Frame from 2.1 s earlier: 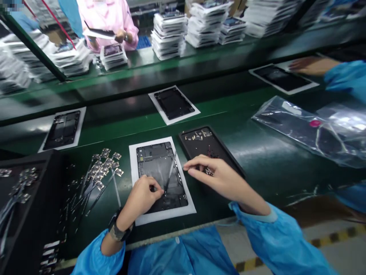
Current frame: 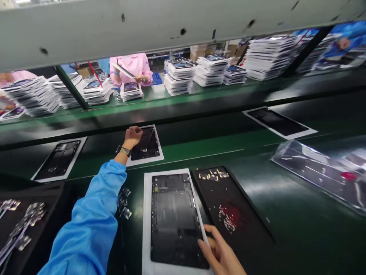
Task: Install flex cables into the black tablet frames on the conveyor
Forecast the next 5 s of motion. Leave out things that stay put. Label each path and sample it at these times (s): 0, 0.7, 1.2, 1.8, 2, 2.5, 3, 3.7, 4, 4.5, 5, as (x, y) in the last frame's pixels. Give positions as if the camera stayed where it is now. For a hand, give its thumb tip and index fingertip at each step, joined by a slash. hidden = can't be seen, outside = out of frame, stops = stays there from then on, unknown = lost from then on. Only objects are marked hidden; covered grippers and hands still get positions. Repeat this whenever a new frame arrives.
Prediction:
black tablet frame on white sheet: (144, 144) (124, 170) stops
flex cable with small circuit board: (118, 232) (118, 232) (112, 240) (101, 253) (103, 260) (155, 224) (159, 226) (161, 227) (161, 227) (158, 233) (158, 235)
tiny component with red wires: hidden hidden hidden (224, 212) (217, 213) (179, 221) (174, 221) (174, 221) (173, 222) stops
left hand: (142, 133)/(142, 132) outside/(128, 269) (109, 245)/(111, 235) (108, 244)/(106, 237) (114, 259)/(110, 242) (167, 214)/(163, 206) (169, 216)/(166, 209) (172, 221)/(175, 226) (169, 219)/(172, 222) (168, 219)/(166, 212) (168, 220)/(167, 214)

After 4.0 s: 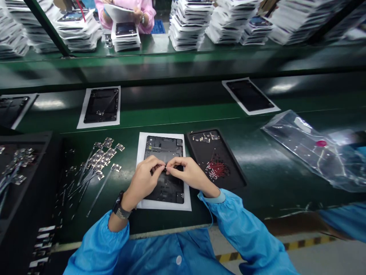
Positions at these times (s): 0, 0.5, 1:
left hand: (162, 166)/(165, 168) (161, 165)/(160, 161) (162, 166)/(161, 162)

